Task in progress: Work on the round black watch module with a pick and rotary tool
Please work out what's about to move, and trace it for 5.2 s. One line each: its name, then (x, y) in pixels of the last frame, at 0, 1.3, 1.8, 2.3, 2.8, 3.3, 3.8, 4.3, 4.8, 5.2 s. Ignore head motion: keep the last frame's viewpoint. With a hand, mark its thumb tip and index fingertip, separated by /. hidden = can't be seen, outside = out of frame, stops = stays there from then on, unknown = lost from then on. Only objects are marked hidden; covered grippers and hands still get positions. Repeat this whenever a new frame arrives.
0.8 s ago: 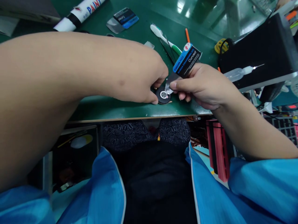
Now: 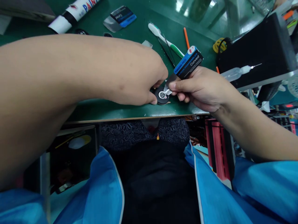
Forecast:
round black watch module: (162, 95) (162, 94) (160, 91) (160, 91) (166, 42) (157, 37) (159, 41) (160, 44) (160, 43) (161, 42)
blue and black metal pry card: (185, 67) (181, 70) (179, 68) (187, 68) (210, 23) (206, 16) (210, 15) (208, 24) (210, 24) (211, 17)
left hand: (150, 95)/(146, 95) (152, 91)/(147, 89) unknown
right hand: (167, 87)/(175, 89) (166, 86)/(172, 87) (163, 83)/(169, 83) (167, 81)/(172, 84) (182, 33)/(187, 36) (182, 12)/(180, 32) (179, 10)/(177, 29) (173, 19)/(174, 38) (175, 21)/(175, 36) (175, 21)/(178, 39)

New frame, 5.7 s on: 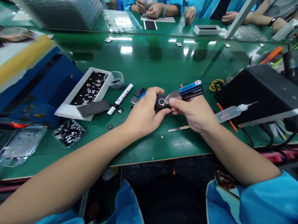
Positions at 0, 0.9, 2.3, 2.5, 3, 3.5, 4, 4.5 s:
left hand: (164, 110)/(162, 94) (162, 111)/(163, 96) (166, 113)/(166, 97) stops

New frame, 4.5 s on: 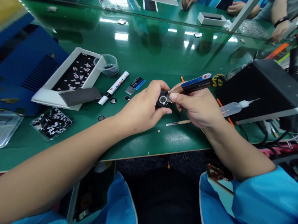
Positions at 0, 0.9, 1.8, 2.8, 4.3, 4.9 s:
blue and black metal pry card: (193, 84) (192, 82) (194, 83) (190, 89) (183, 83) (184, 78)
left hand: (164, 109)/(167, 90) (165, 105)/(169, 80) (164, 105)/(170, 85) (163, 108)/(171, 92) (161, 110)/(166, 95) (161, 108)/(169, 88)
right hand: (163, 94)/(172, 100) (165, 91)/(173, 96) (162, 91)/(172, 96) (162, 93)/(170, 94) (158, 100)/(169, 101) (158, 95)/(169, 97)

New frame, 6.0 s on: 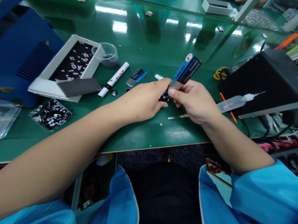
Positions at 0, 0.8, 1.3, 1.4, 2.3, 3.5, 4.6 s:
round black watch module: (165, 96) (162, 94) (141, 53) (121, 29) (151, 58) (165, 84) (155, 67)
blue and black metal pry card: (184, 72) (180, 73) (190, 63) (176, 69) (168, 69) hidden (169, 71)
left hand: (162, 103)/(168, 91) (161, 100)/(166, 89) (162, 80)/(155, 70) (163, 78)/(149, 72) (166, 77)/(157, 41) (173, 102)/(173, 73) (178, 79)/(157, 58)
right hand: (158, 91)/(171, 94) (167, 92)/(167, 95) (168, 83)/(171, 88) (162, 87)/(165, 91) (168, 87)/(172, 89) (174, 97)/(176, 99) (195, 34)/(182, 53)

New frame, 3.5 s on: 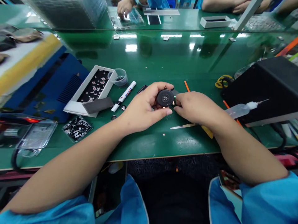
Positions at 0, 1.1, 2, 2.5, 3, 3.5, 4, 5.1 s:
round black watch module: (165, 98) (154, 87) (156, 88) (156, 89) stops
black tweezers pick: hidden (189, 78) (192, 90) (192, 96) (192, 96) (193, 95) (193, 95) (193, 91)
left hand: (173, 114)/(172, 88) (173, 97)/(157, 78) (173, 98)/(162, 75) (177, 102)/(163, 80) (178, 102)/(163, 80) (178, 102)/(163, 81) (178, 103)/(163, 81) (176, 103)/(164, 82)
right hand: (177, 107)/(179, 109) (180, 66)/(176, 74) (164, 89)/(164, 89) (165, 94)/(164, 96) (166, 96)/(165, 98) (167, 96)/(166, 100) (167, 96)/(167, 98) (167, 95)/(169, 96)

